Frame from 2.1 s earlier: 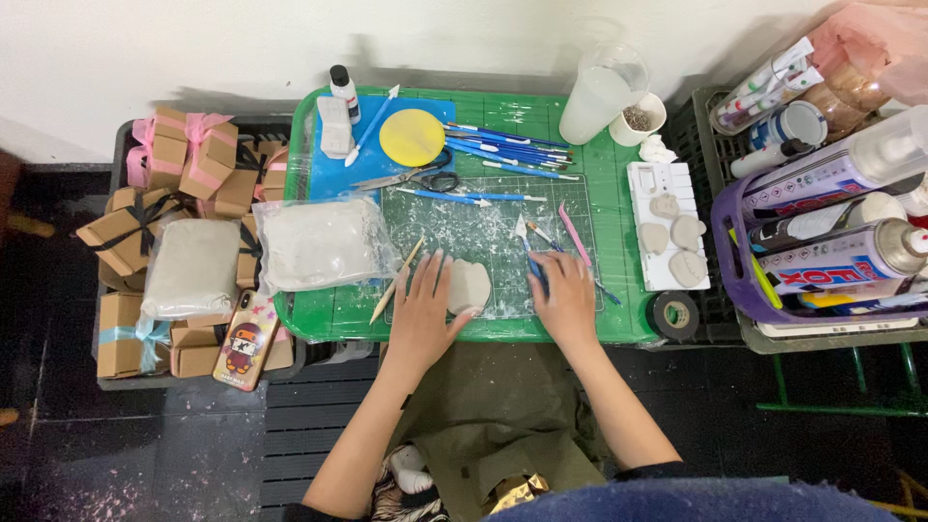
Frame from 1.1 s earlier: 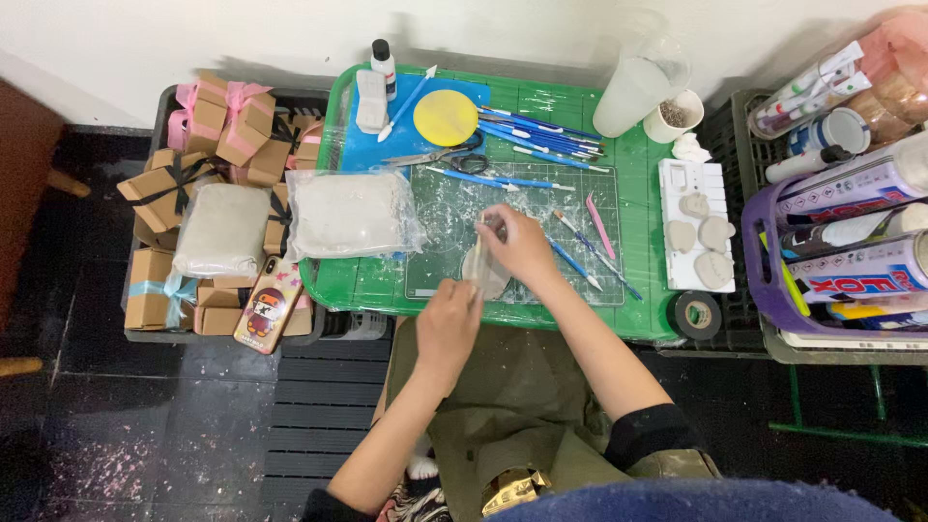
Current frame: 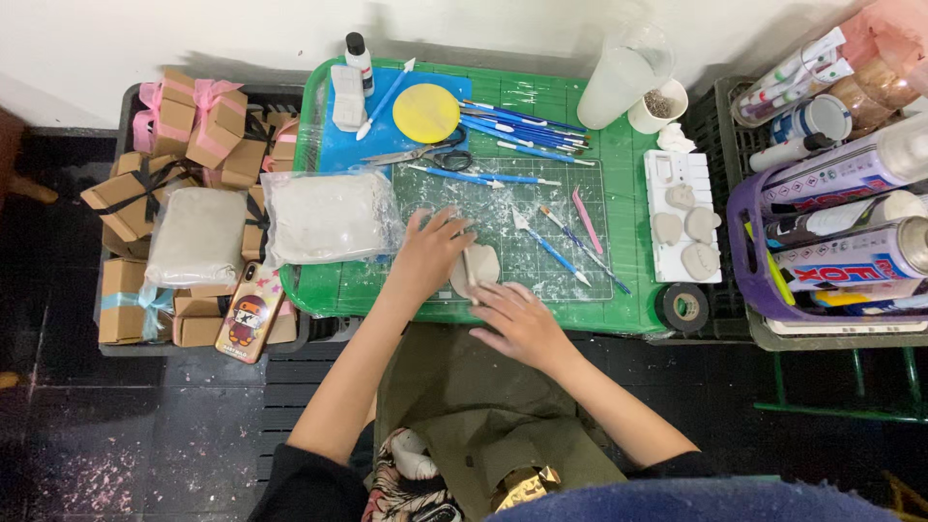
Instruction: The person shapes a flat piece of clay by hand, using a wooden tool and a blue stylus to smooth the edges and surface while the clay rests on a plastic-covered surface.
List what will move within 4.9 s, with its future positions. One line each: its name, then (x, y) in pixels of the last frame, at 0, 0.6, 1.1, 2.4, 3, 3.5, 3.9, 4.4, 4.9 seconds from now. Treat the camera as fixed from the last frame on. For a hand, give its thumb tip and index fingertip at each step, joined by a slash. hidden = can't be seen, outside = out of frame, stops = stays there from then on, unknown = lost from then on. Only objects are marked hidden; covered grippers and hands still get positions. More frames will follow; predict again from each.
wooden modeling tool: (465, 267) (406, 265) (406, 269) (442, 268) stops
blue stylus with white blade tip: (551, 249) (551, 249) (551, 249) (539, 265) (529, 285) (529, 288) (520, 277) (524, 270) (560, 251)
left hand: (454, 250)/(469, 236) (397, 291)/(394, 279) (412, 289)/(399, 262) (488, 305)/(479, 237) (494, 306)/(481, 237) (505, 299)/(496, 245) (506, 305)/(487, 231) (498, 286)/(482, 247) (467, 284)/(463, 262)
right hand: (474, 331)/(475, 310) (472, 277)/(446, 246) (463, 279)/(447, 264) (526, 275)/(529, 268) (518, 284)/(518, 280) (520, 286)/(524, 282) (509, 277)/(512, 273) (511, 276)/(514, 272) (559, 259)/(554, 250)

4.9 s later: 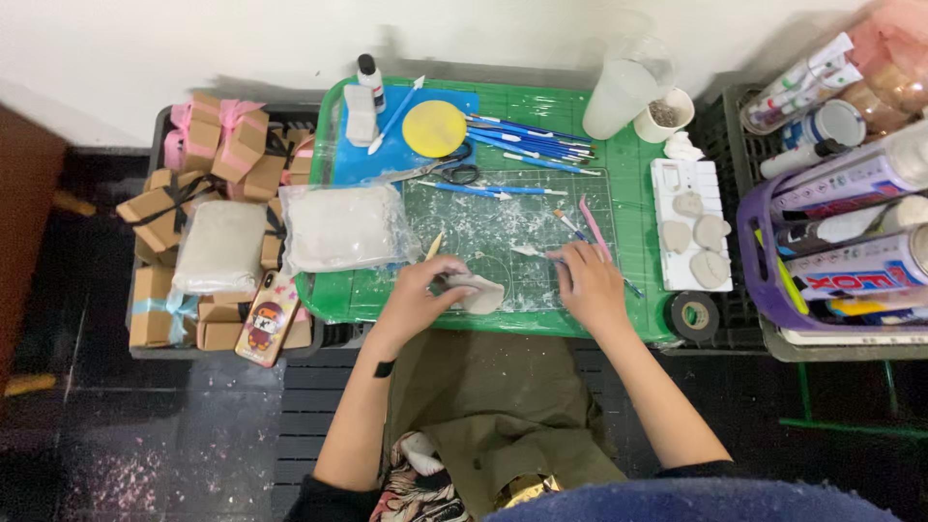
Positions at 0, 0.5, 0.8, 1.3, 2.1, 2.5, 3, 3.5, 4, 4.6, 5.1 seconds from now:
flat gray clay slab: (478, 293) (432, 269) (426, 272) (461, 266) (477, 266) stops
wooden modeling tool: (432, 252) (432, 252) (432, 252) (432, 252) (432, 252) (425, 266) (469, 271) (472, 262) (465, 245) (464, 268) (473, 233)
blue stylus with white blade tip: (558, 257) (565, 252) (565, 252) (558, 235) (566, 235) stops
left hand: (468, 290)/(463, 269) (421, 273)/(412, 253) (418, 276)/(410, 256) (451, 271)/(439, 251) (474, 296)/(467, 257) (409, 298)/(409, 273) (442, 295)/(458, 273) (487, 322)/(461, 260) (492, 276)/(455, 221) (494, 353)/(456, 281) (492, 264)/(457, 213)
right hand: (559, 265)/(553, 256) (481, 277)/(472, 252) (484, 273)/(479, 258) (543, 222)/(546, 218) (491, 291)/(482, 262) (503, 277)/(496, 252) (491, 306)/(487, 268) (480, 303)/(480, 259) (474, 261)/(479, 217) (484, 330)/(486, 280) (489, 257)/(493, 206)

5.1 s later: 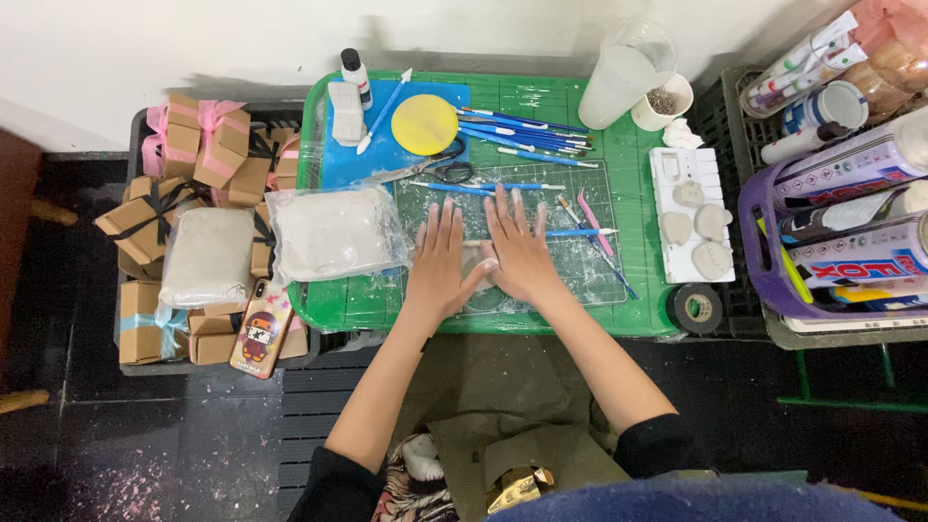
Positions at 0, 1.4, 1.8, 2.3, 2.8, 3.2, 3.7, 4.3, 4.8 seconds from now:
wooden modeling tool: (473, 242) (480, 264) (478, 236) (466, 269) (480, 281) (485, 282) (528, 267) (544, 258) (544, 258)
left hand: (491, 263)/(454, 209) (505, 319)/(466, 257) (500, 262)/(461, 206) (491, 344)/(449, 271) (486, 349)/(446, 281) (483, 357)/(447, 287) (480, 319)/(441, 259) (498, 302)/(466, 247) (471, 299)/(448, 252)
right hand: (487, 254)/(491, 201) (489, 265)/(499, 214) (488, 212)/(497, 169) (474, 311)/(471, 262) (483, 320)/(470, 276) (482, 329)/(472, 279) (527, 273)/(525, 259) (496, 302)/(487, 260) (563, 231)/(564, 220)

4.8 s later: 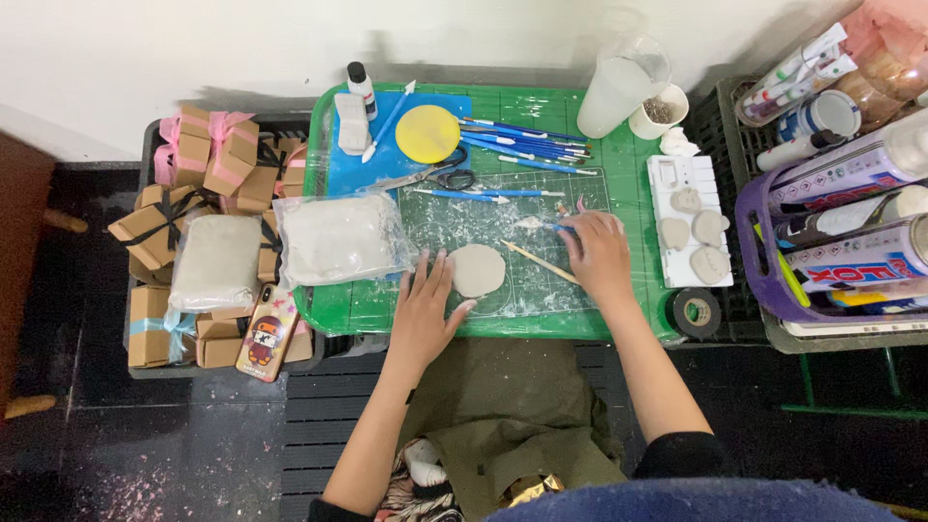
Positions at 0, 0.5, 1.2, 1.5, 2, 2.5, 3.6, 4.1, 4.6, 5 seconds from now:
blue stylus with white blade tip: (563, 226) (544, 268) (486, 252) (495, 248) (484, 250) (484, 246) (491, 245) (508, 248) (523, 254) (560, 268)
right hand: (559, 237)/(560, 227) (542, 275)/(537, 262) (484, 259)/(478, 252) (494, 252)/(488, 246) (487, 257)/(481, 250) (487, 255)/(478, 250) (506, 245)/(491, 242) (519, 248)/(505, 246) (529, 258)/(522, 255) (558, 270)/(557, 264)

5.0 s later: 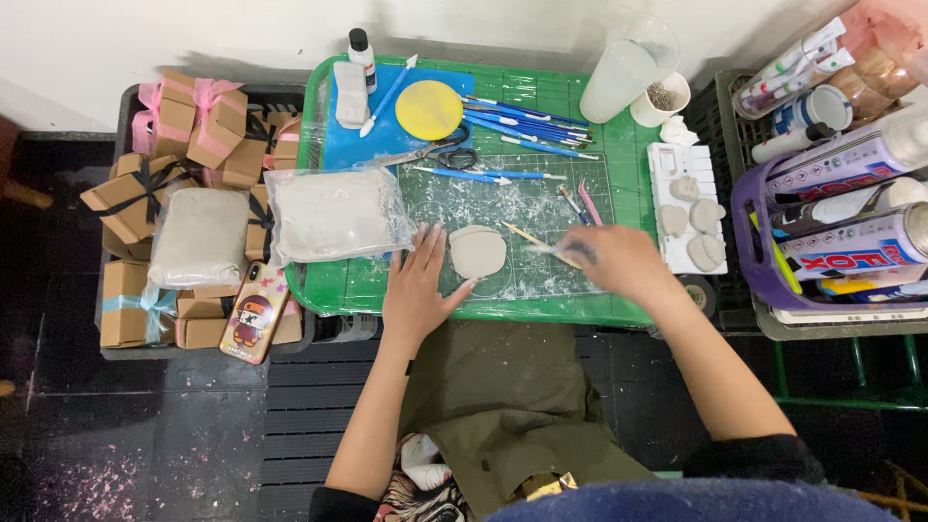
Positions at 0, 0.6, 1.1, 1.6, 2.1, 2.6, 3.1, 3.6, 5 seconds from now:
blue stylus with white blade tip: (570, 251) (501, 259) (491, 264) (491, 267) (491, 266) (518, 263) (555, 248) (559, 259) (494, 261)
left hand: (470, 284)/(441, 230) (480, 287)/(444, 229) (477, 284)/(445, 230) (475, 283)/(449, 233) (474, 283)/(449, 234) (472, 284)/(448, 234) (473, 285)/(448, 235) (467, 280)/(456, 264) (464, 282)/(448, 267)
right hand: (567, 254)/(566, 247) (496, 265)/(497, 260) (494, 271)/(488, 264) (498, 275)/(492, 269) (512, 277)/(499, 267) (537, 272)/(517, 261) (555, 263)/(537, 254) (566, 268)/(552, 257) (507, 268)/(489, 261)

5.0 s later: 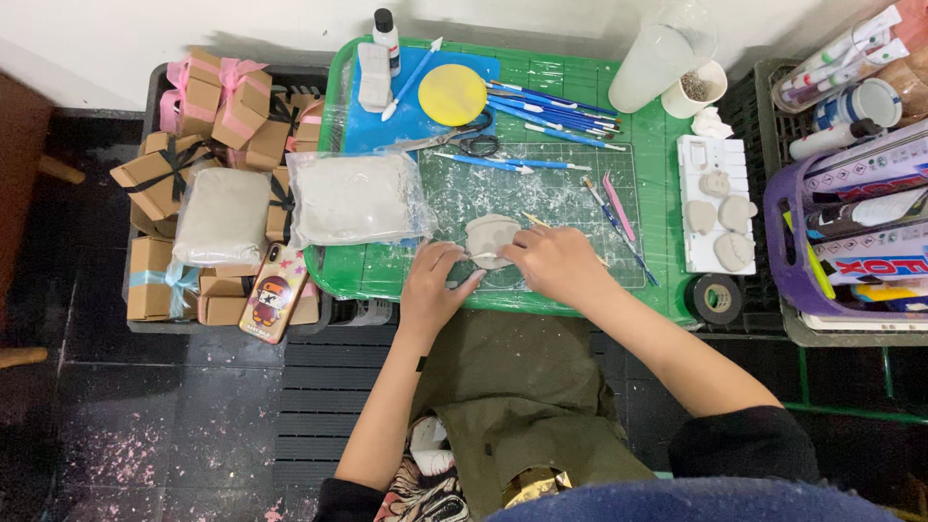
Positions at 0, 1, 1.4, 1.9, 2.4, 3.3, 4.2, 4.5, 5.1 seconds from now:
blue stylus with white blade tip: (510, 254) (505, 260) (519, 258) (546, 254) (555, 269) (537, 197) (519, 197) (538, 198) (567, 208)
thin gray clay strip: hidden hidden (493, 266) (499, 265) (498, 272) (450, 188) stops
left hand: (478, 273)/(463, 258) (476, 272)/(461, 260) (477, 274)/(461, 260) (473, 276)/(473, 265) (479, 281)/(468, 271) (445, 237)/(448, 223) (449, 246)/(461, 231) stops
right hand: (523, 261)/(506, 253) (522, 268)/(512, 262) (540, 263)/(525, 257) (565, 261)/(553, 255) (542, 277)/(540, 273) (515, 209)/(509, 209) (512, 210)/(501, 213) (533, 204)/(523, 206) (567, 213)/(558, 209)

